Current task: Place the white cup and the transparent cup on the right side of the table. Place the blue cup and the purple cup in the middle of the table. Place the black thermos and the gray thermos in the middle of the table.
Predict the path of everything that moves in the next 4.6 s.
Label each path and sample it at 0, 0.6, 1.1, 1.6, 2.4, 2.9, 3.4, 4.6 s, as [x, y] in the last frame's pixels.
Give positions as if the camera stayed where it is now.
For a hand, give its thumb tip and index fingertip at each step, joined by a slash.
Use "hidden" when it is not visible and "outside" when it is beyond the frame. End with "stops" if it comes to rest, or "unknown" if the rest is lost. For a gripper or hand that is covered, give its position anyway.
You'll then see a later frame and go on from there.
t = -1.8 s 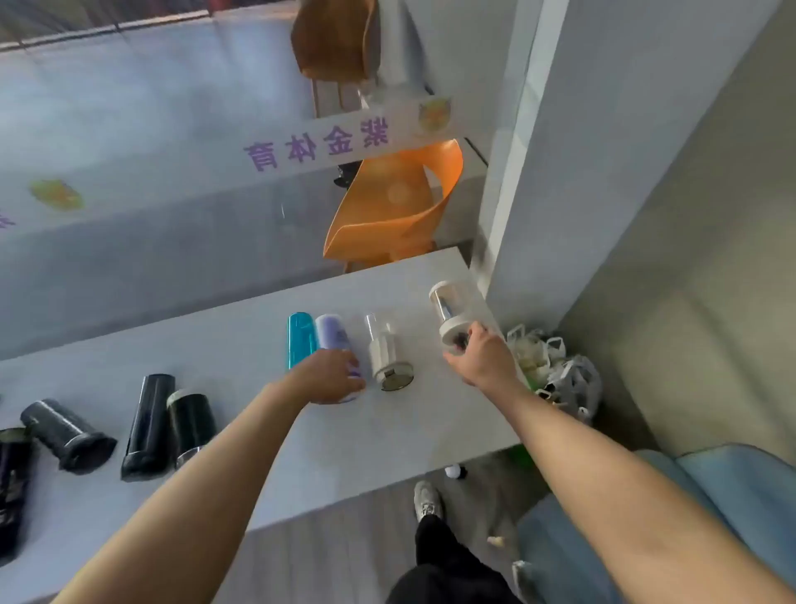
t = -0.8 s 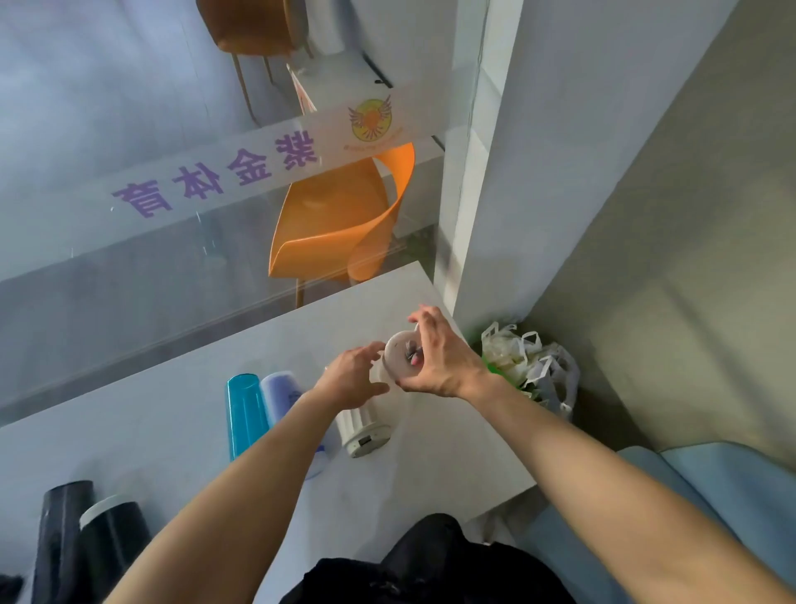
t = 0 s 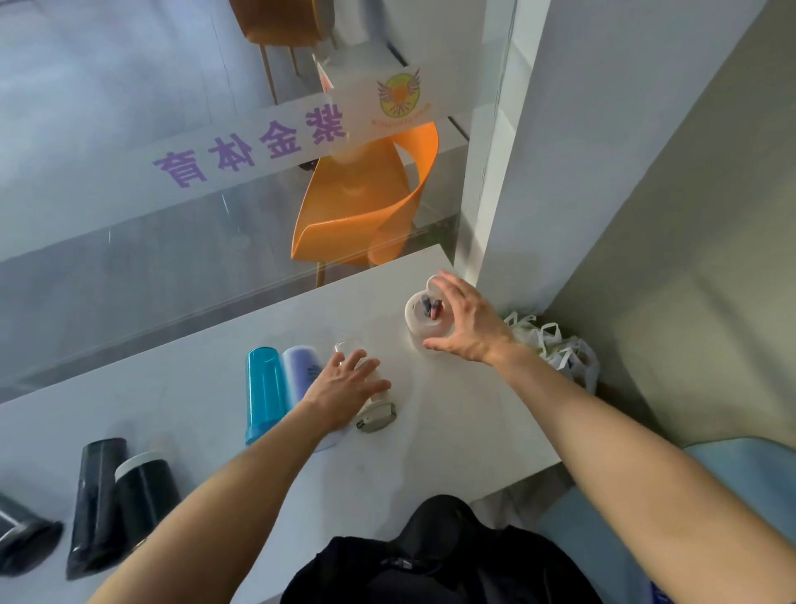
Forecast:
transparent cup with gray lid: [371, 401] [366, 351] [383, 350] stops
lavender cup with blue band: [306, 381] [306, 381] [306, 381] [291, 394] [274, 357] [285, 365] stops
teal blue cup: [265, 392] [265, 392] [265, 392] [192, 402] [202, 390] [214, 393] stops
dark gray thermos with strap: [97, 506] [97, 506] [97, 506] [97, 506] [97, 506] [97, 506] [97, 506] [116, 497]
left hand: [367, 396]/[393, 377] [382, 380]/[359, 343] [296, 386]/[285, 369] [218, 430]/[175, 415] [209, 418]/[185, 391] [220, 406]/[199, 362] [176, 431]/[147, 382] [122, 549]/[108, 557]
right hand: [423, 344]/[435, 279] [446, 408]/[450, 379] [360, 427]/[374, 409] [290, 444]/[325, 399] [260, 378]/[282, 326] [320, 443]/[329, 412] [291, 486]/[300, 461] [118, 517]/[155, 461]

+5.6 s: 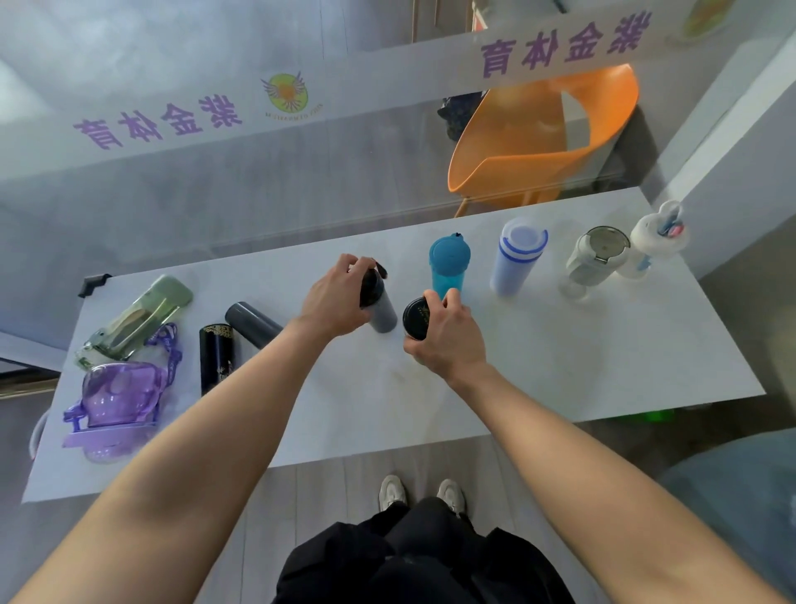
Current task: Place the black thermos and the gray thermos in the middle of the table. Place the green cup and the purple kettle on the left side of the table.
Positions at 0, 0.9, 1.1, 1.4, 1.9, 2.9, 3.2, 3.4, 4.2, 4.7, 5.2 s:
dark thermos with silver and white band: [418, 319] [437, 331] stops
gray thermos with black lid: [254, 324] [254, 324] [258, 332] [258, 336] [275, 321] [281, 323] [277, 322] [290, 320] stops
black thermos with gold pattern: [216, 356] [216, 356] [216, 356] [218, 380] [210, 377] [233, 309] stops
green translucent bottle: [134, 323] [134, 323] [134, 323] [134, 323] [134, 323] [134, 323] [134, 323] [134, 323] [164, 319] [141, 296] [159, 283]
left hand: [371, 313]/[373, 269] [233, 373]/[204, 359] [239, 390]/[193, 379] [247, 413]/[211, 401] [228, 408]/[197, 393] [223, 317]/[222, 272] [219, 318]/[212, 262] [178, 335]/[172, 297] [112, 364]/[96, 352] [90, 324]/[76, 298] [124, 299]/[119, 257]
right hand: [406, 338]/[428, 300] [290, 379]/[305, 347] [277, 370]/[301, 326] [269, 370]/[297, 338] [260, 331]/[275, 291] [266, 335]/[280, 293] [247, 340]/[274, 284] [202, 327]/[217, 317] [90, 394]/[126, 361] [101, 389]/[132, 363] [128, 304]/[165, 261]

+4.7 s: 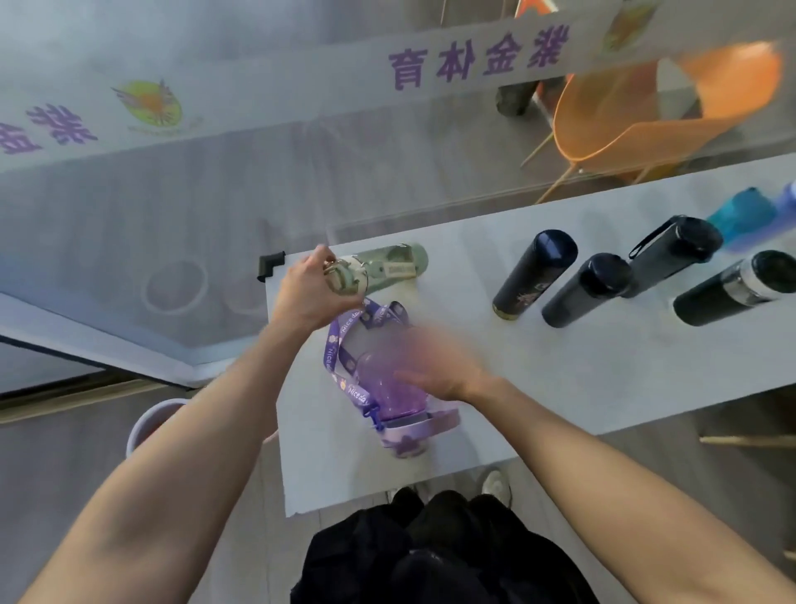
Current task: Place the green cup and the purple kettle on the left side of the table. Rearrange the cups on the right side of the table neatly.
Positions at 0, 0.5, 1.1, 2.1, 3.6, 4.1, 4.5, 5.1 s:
green translucent bottle: [377, 269] [429, 251] [442, 246] [435, 250] stops
purple kettle with strap: [393, 390] [393, 390] [393, 390] [397, 380] [379, 348] stops
left hand: [366, 300]/[336, 271] [435, 267]/[418, 218] [382, 312]/[372, 301] [402, 426]/[383, 400] [350, 373]/[334, 382] [623, 402]/[597, 375] [795, 280]/[773, 258] outside
right hand: [393, 373]/[403, 342] [440, 272]/[467, 222] [442, 253]/[458, 217] [443, 428]/[431, 405] [503, 379]/[497, 349] [712, 398]/[694, 363] outside outside

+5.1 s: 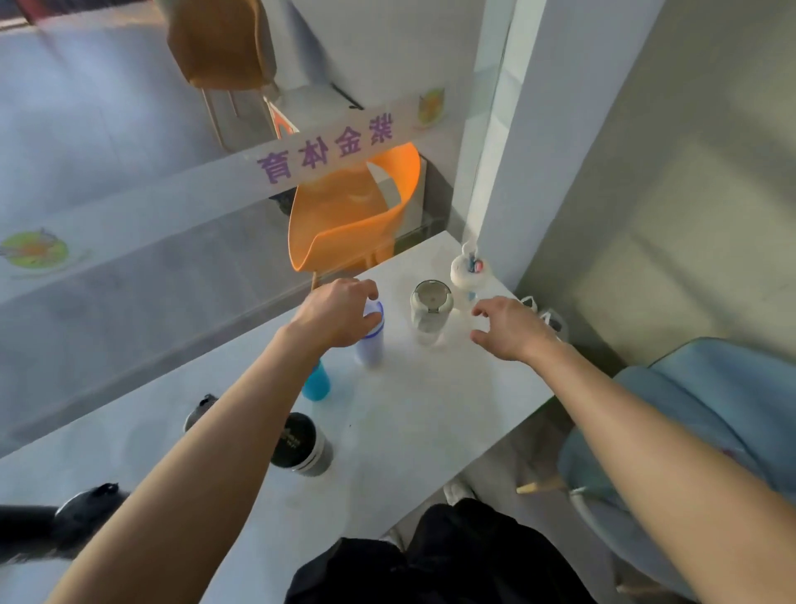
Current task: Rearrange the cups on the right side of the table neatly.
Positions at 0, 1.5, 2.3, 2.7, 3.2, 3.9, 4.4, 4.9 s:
white cup with loop lid: [469, 276] [450, 231] stops
transparent cup with gray lid: [430, 310] [419, 273] [411, 244] stops
lavender cup with blue band: [371, 336] [371, 336] [371, 336] [371, 336] [355, 303] [362, 272] stops
teal blue cup: [316, 382] [316, 382] [316, 382] [316, 382] [318, 365] [314, 367] [310, 334] [322, 302]
left hand: [384, 310]/[378, 290] [437, 284]/[410, 249] [423, 262]/[398, 220] [349, 287]/[330, 274] [339, 343]/[306, 321] [322, 375]/[301, 329] [311, 344]/[297, 304] [322, 311]/[316, 275]
right hand: [469, 334]/[475, 315] [451, 253]/[462, 205] [475, 304]/[469, 295] [401, 324]/[379, 286] [364, 321]/[345, 277] [364, 289]/[356, 239] [382, 356]/[372, 331] [376, 368]/[375, 347]

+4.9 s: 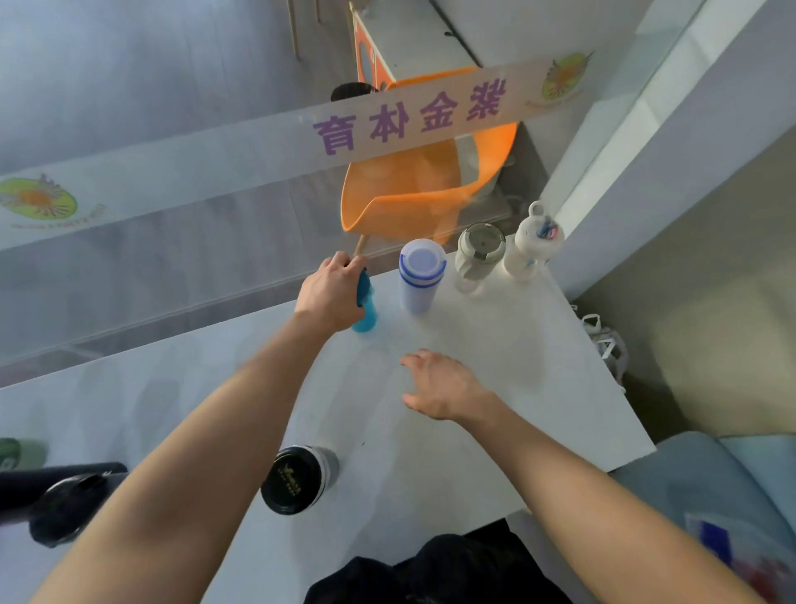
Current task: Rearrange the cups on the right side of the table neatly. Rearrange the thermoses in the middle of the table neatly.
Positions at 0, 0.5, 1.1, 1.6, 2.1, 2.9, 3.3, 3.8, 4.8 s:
dark thermos with silver and white band: [298, 478] [298, 478] [298, 478] [292, 483] [303, 450] [279, 325] [280, 324] [288, 325] [288, 325]
dark gray thermos with strap: [230, 433] [230, 433] [230, 433] [230, 440] [240, 429] [193, 391] [197, 380] [207, 348] [206, 349]
left hand: [359, 313]/[361, 267] [364, 311]/[367, 263] [333, 320]/[322, 275] [216, 465]/[200, 419] [238, 462]/[225, 390] [188, 411]/[178, 355] [194, 400]/[183, 345] [204, 363]/[197, 315] [165, 367]/[145, 324]
right hand: [405, 395]/[410, 365] [412, 400]/[419, 372] [391, 411]/[396, 380] [264, 498]/[286, 446] [291, 480]/[294, 405] [258, 344]/[282, 288] [257, 352]/[289, 277] [322, 413]/[336, 379] [258, 450]/[273, 411]

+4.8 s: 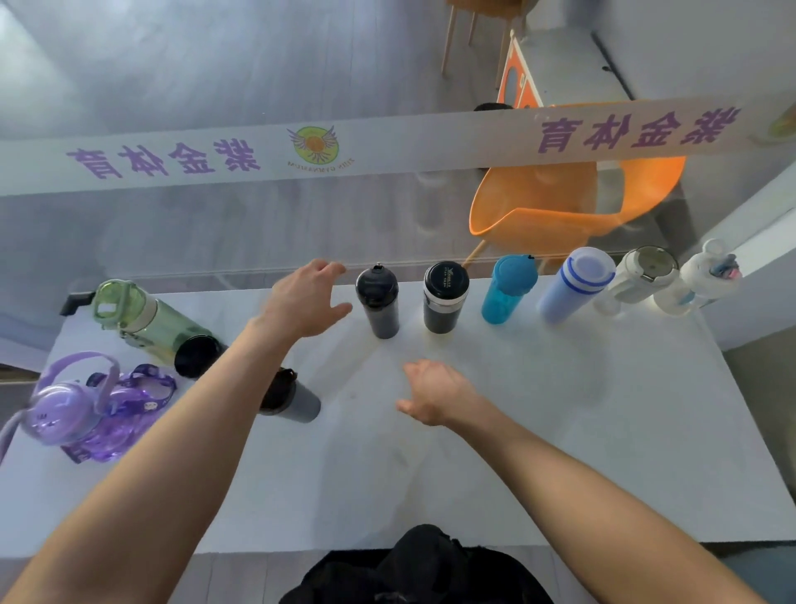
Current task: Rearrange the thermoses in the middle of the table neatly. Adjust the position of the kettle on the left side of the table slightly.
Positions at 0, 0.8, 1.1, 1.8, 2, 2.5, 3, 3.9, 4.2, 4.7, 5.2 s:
gray thermos with black lid: [289, 395] [247, 397] [274, 348] [302, 314] [303, 314] [312, 312] stops
black thermos with gold pattern: [199, 357] [225, 381] [228, 383] [231, 380] [230, 378] [238, 347] [241, 313] [221, 301] stops
purple kettle with strap: [90, 411] [90, 411] [90, 411] [90, 411] [90, 411] [90, 411] [90, 411] [90, 411] [90, 411] [115, 416] [100, 398]
left hand: [353, 302]/[343, 265] [235, 352]/[232, 336] [237, 363]/[236, 352] [230, 393]/[231, 348] [228, 391]/[232, 346] [231, 356]/[236, 308] [226, 317]/[238, 274] [130, 282]/[122, 243] [75, 333]/[75, 308] [55, 457]/[97, 386] [44, 431]/[80, 366]
right hand: [398, 398]/[410, 369] [261, 410]/[274, 362] [279, 361]/[306, 326] [296, 322]/[319, 282] [295, 321]/[318, 282] [304, 352]/[327, 320] [306, 412]/[323, 381] [188, 368]/[204, 339] [120, 354]/[159, 289] [113, 322]/[145, 289] [111, 322]/[144, 289]

